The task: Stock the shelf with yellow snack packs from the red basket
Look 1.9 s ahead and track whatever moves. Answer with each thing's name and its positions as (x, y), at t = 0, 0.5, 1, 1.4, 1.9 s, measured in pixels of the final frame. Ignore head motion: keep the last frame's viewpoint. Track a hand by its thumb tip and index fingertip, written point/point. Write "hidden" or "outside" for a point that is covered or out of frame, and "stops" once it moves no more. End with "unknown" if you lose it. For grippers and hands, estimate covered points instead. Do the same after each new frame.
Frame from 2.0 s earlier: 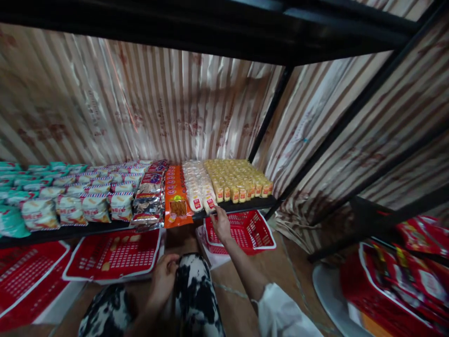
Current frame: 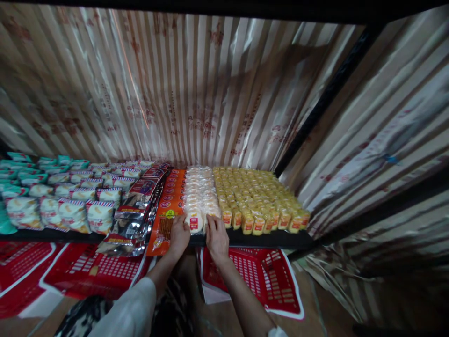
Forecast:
left hand: (185, 223)/(189, 215) (184, 222)/(188, 214) (185, 204)/(186, 198) (187, 201)/(185, 196) (189, 195)/(189, 192)
right hand: (209, 226)/(206, 215) (196, 226)/(194, 212) (198, 225)/(195, 211) stops

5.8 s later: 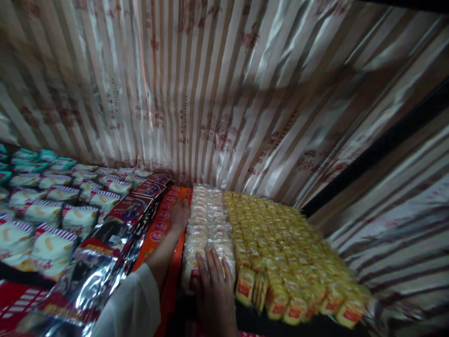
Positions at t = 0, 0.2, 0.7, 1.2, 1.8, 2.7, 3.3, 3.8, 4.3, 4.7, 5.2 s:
right hand: (196, 275)/(197, 255) (197, 277)/(197, 255) (194, 274)/(191, 250) (161, 215)/(166, 201) (163, 211)/(167, 202) (200, 232)/(195, 220) (316, 254)/(313, 240) (304, 245)/(303, 230) (299, 245)/(294, 231) (285, 234)/(281, 221) (273, 218)/(271, 207)

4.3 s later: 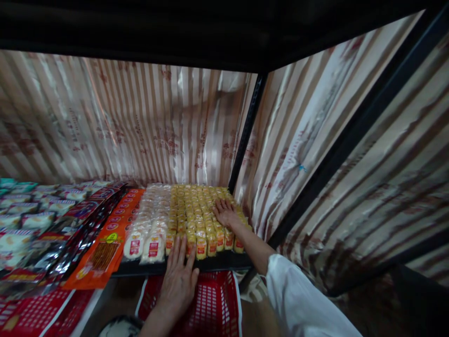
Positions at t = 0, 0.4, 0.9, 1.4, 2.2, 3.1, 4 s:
left hand: (190, 267)/(196, 245) (201, 247)/(203, 230) (201, 246)/(201, 231) (198, 245)/(198, 231) (199, 246)/(198, 233) (199, 246)/(196, 231) (199, 250)/(198, 231)
right hand: (214, 208)/(217, 201) (208, 204)/(210, 197) (201, 195)/(204, 189) (197, 194)/(201, 188) (184, 190)/(188, 187) (174, 203)/(176, 193) (217, 246)/(216, 235)

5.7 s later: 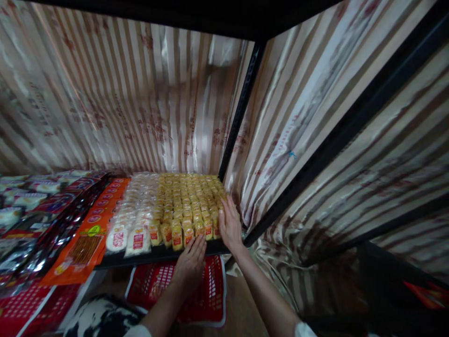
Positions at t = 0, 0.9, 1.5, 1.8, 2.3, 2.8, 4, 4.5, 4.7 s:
left hand: (205, 259)/(207, 243) (203, 260)/(209, 247) (206, 264)/(211, 252) (213, 263)/(218, 251) (226, 252)/(228, 239) (228, 250)/(234, 235) (231, 249)/(230, 235) (234, 236)/(235, 228) unknown
right hand: (221, 213)/(221, 199) (225, 240)/(234, 225) (226, 243)/(229, 229) (227, 242)/(228, 230) (230, 238)/(233, 227) (233, 234)/(235, 221) (211, 198)/(216, 191) (191, 206)/(193, 197) (191, 207)/(192, 198)

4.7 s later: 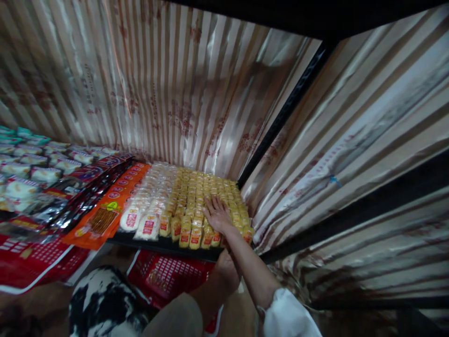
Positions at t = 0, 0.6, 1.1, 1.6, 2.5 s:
right hand: (204, 209)/(207, 199) (188, 206)/(189, 197) (176, 214)/(177, 203) (178, 218)/(176, 205) (176, 235)/(171, 225)

